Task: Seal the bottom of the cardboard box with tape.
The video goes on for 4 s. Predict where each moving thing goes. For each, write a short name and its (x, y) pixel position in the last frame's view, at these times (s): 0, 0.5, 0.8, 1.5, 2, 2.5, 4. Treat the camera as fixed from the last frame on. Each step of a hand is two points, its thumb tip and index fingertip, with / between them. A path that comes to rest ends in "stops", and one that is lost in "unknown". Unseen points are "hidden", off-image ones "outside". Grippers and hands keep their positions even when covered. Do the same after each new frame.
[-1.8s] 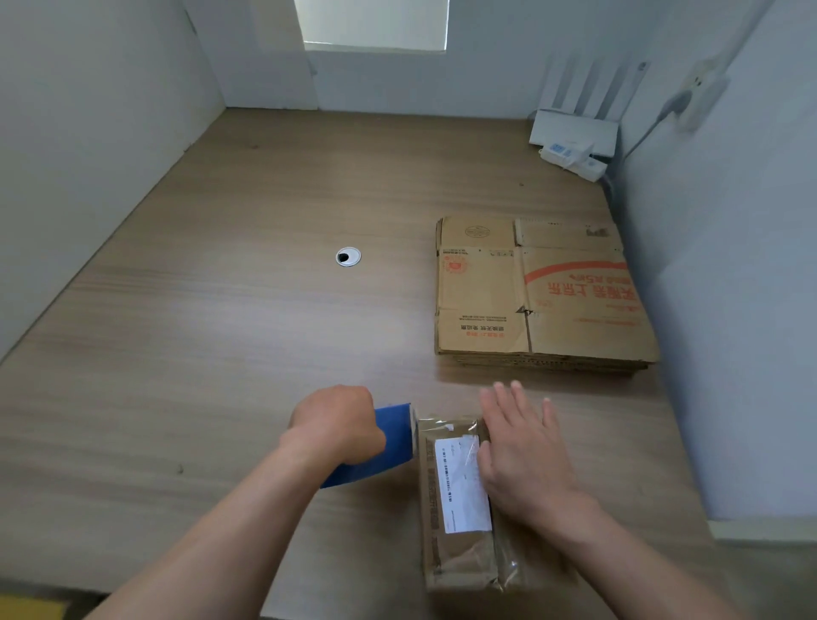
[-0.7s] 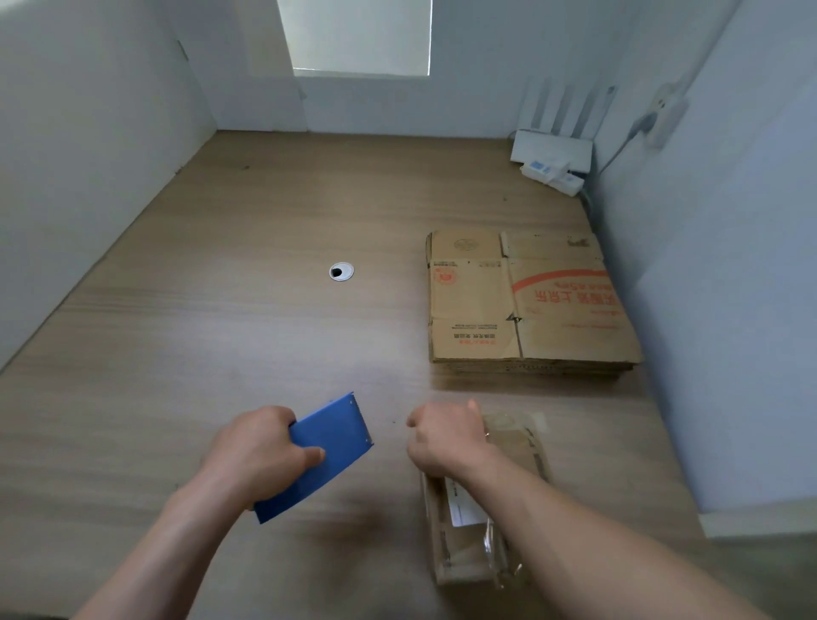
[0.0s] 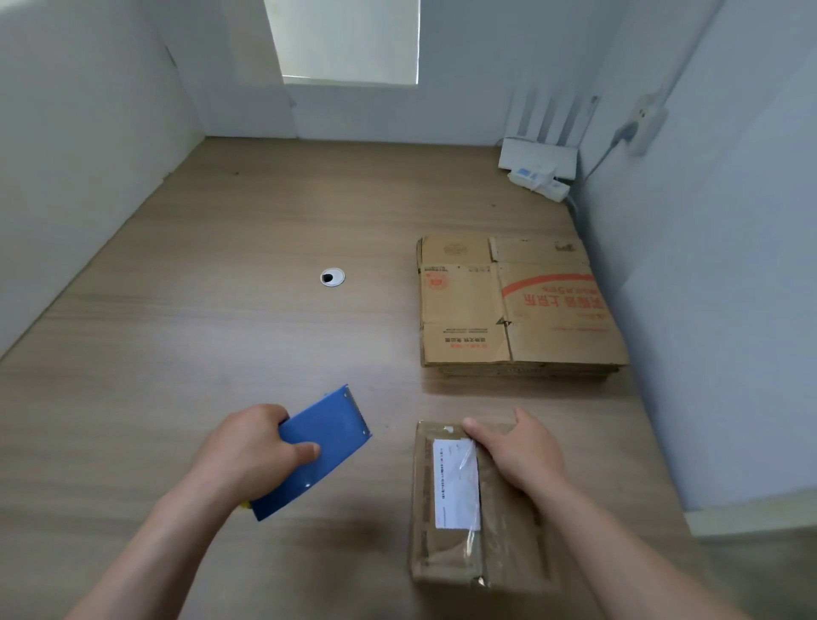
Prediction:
blue tape dispenser: (314, 449) (308, 449) (318, 440) (351, 440) (384, 436) (356, 411) (329, 430)
small cardboard box with white label: (483, 505) (463, 478) (447, 432) (478, 496) stops
left hand: (310, 442)/(288, 444) (303, 446)/(282, 446) (314, 437)/(292, 438) (342, 447)/(336, 432) (366, 447)/(373, 422) (353, 413)/(346, 403) (327, 427)/(317, 425)
right hand: (467, 415)/(516, 413) (482, 433)/(496, 403) (452, 458)/(470, 377) (445, 413)/(443, 377) (444, 428)/(438, 403) (518, 396)/(521, 402) (465, 409)/(466, 427)

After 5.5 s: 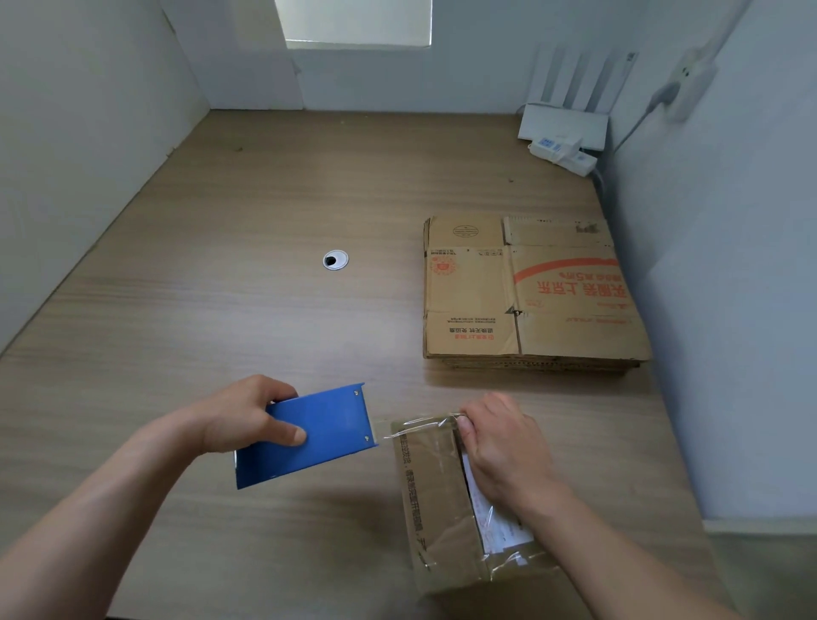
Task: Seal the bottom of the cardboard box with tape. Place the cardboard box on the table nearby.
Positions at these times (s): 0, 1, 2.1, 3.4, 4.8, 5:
blue tape dispenser: (308, 435) (294, 434) (281, 467) stops
left hand: (302, 438)/(294, 432) (301, 458)/(282, 447) (428, 426)/(422, 461) (404, 395)/(364, 377) (422, 469)/(409, 438) (415, 461)/(406, 428)
right hand: (463, 416)/(465, 428) (463, 414)/(465, 430) (488, 404)/(483, 400) (515, 401)/(487, 420) (516, 456)/(543, 417) (511, 456)/(532, 420)

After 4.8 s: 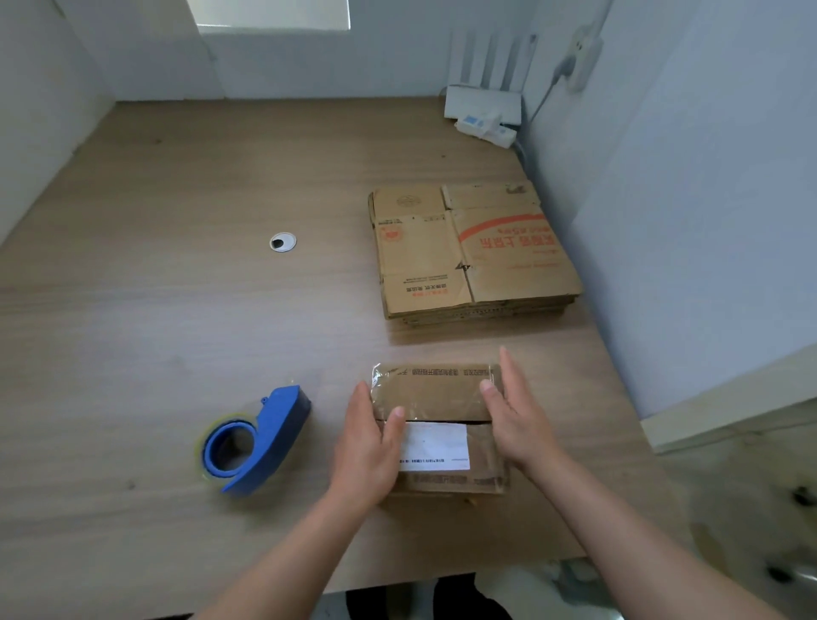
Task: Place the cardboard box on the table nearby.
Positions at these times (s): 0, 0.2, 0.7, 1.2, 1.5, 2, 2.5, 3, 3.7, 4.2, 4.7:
small cardboard box with white label: (440, 428) (441, 426) (443, 419) (457, 406) (455, 374) (430, 407) (444, 428) (472, 439) (448, 490) (403, 547) (441, 550)
left hand: (400, 408)/(384, 385) (392, 402)/(379, 377) (363, 390)/(371, 399) (382, 396)/(392, 396) (407, 392)/(383, 322) (417, 457)/(376, 380) (380, 427)/(392, 415) (377, 413)/(380, 428) (367, 464)/(322, 514) (286, 529)/(255, 549) (384, 510)/(263, 550)
right hand: (482, 382)/(501, 346) (477, 385)/(492, 352) (430, 375)/(422, 328) (470, 297)/(453, 345) (522, 324)/(494, 344) (424, 444)/(487, 369) (468, 403)/(503, 337) (531, 434)/(527, 392) (479, 383)/(493, 413) (467, 439)/(486, 477) (496, 465)/(509, 520)

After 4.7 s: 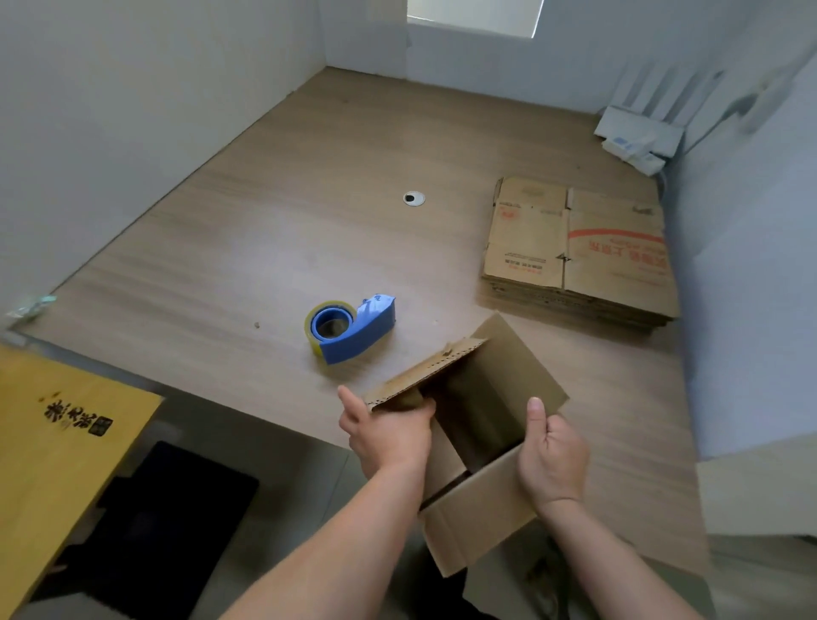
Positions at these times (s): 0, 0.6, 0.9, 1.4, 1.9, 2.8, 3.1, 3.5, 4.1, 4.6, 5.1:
small cardboard box with white label: (470, 435) (444, 402) (394, 416) (333, 414) outside hidden hidden outside outside outside hidden
left hand: (434, 395)/(339, 386) (361, 380)/(367, 385) (312, 394)/(322, 417) (243, 410)/(259, 424) outside outside outside outside outside outside (182, 308)/(170, 264)
right hand: (537, 401)/(532, 446) (484, 376)/(494, 372) (498, 410)/(525, 367) (430, 408)/(435, 367) (136, 383)/(106, 311) outside outside outside outside outside (266, 300)/(292, 275)

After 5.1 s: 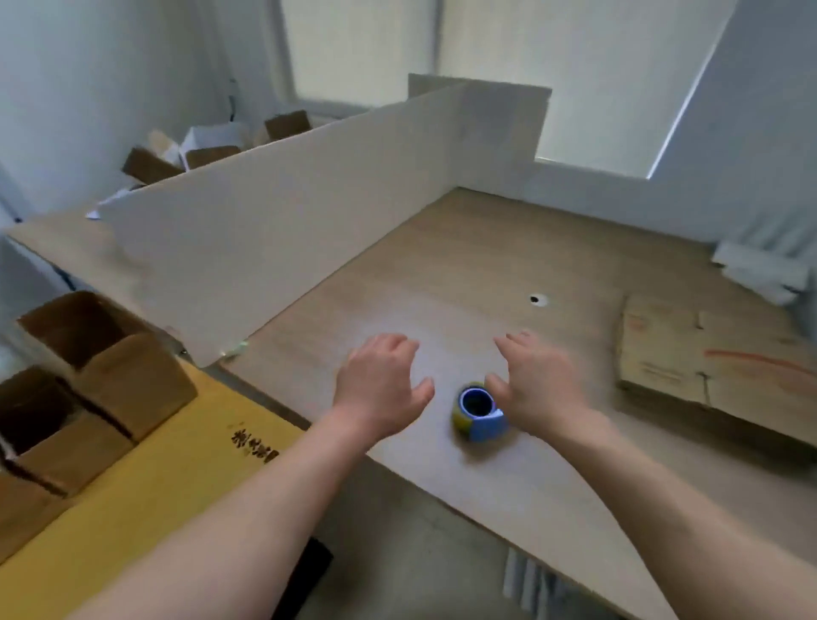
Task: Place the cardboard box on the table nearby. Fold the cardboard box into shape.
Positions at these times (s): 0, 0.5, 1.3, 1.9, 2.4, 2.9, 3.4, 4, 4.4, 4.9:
cardboard box with red print: (717, 362) (717, 362) (717, 362) (717, 362) (751, 344) (810, 349) (768, 469) (760, 464) (696, 499) (699, 493)
left hand: (431, 372)/(417, 337) (659, 374)/(653, 346) (730, 384)/(716, 359) (684, 414)/(664, 365) (689, 365)/(672, 323) (723, 317)/(705, 313) (784, 421)/(730, 430) (720, 460)/(707, 452) (680, 451)/(670, 442) (675, 442)/(652, 380)
right hand: (491, 376)/(500, 358) (751, 410)/(766, 405) (792, 426)/outside (764, 429)/(816, 401) outside outside outside (813, 422)/outside (770, 488)/(768, 457) (782, 510)/(795, 502)

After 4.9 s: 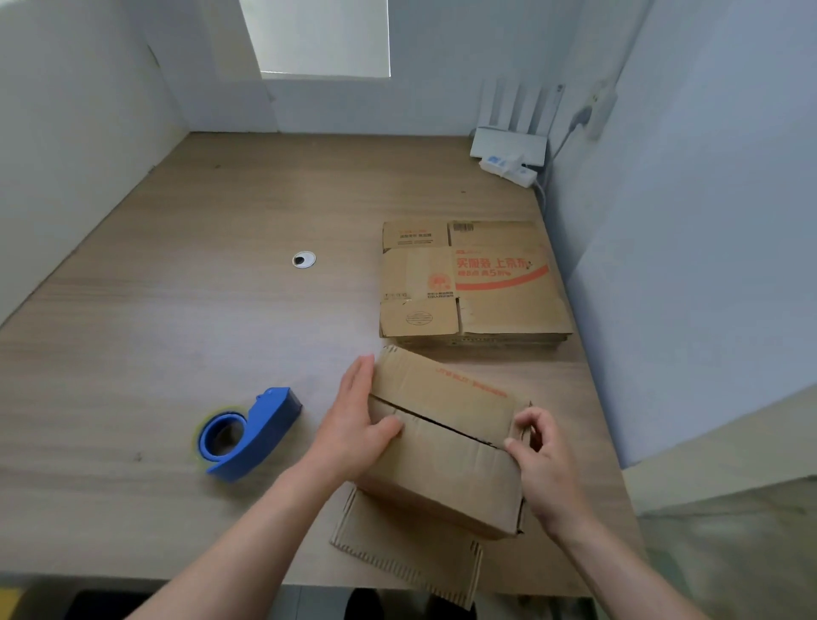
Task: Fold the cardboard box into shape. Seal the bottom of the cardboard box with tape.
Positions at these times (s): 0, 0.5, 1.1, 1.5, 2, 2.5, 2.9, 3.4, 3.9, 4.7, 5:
blue tape dispenser: (249, 433) (249, 433) (249, 433) (249, 433) (249, 433) (249, 433) (249, 433) (256, 412) (349, 372) (363, 372) (315, 366)
cardboard box with red print: (444, 447) (445, 428) (431, 411) (418, 397) stops
left hand: (402, 416)/(373, 350) (390, 396)/(365, 365) (378, 384)/(372, 370) (362, 363)/(344, 334) (365, 366)/(353, 330) (365, 369)/(358, 334) (280, 399)/(251, 374) (251, 438)/(238, 428) (312, 391)/(323, 378) (335, 382)/(331, 373) (266, 381)/(273, 370)
right hand: (503, 439)/(510, 428) (495, 384)/(495, 355) (474, 359)/(485, 331) (466, 356)/(466, 338) (436, 356)/(457, 327) (387, 452)/(386, 352) (385, 446)/(391, 351) (392, 392)/(391, 357) (401, 397)/(404, 354) (422, 366)/(424, 384) (431, 360)/(428, 368)

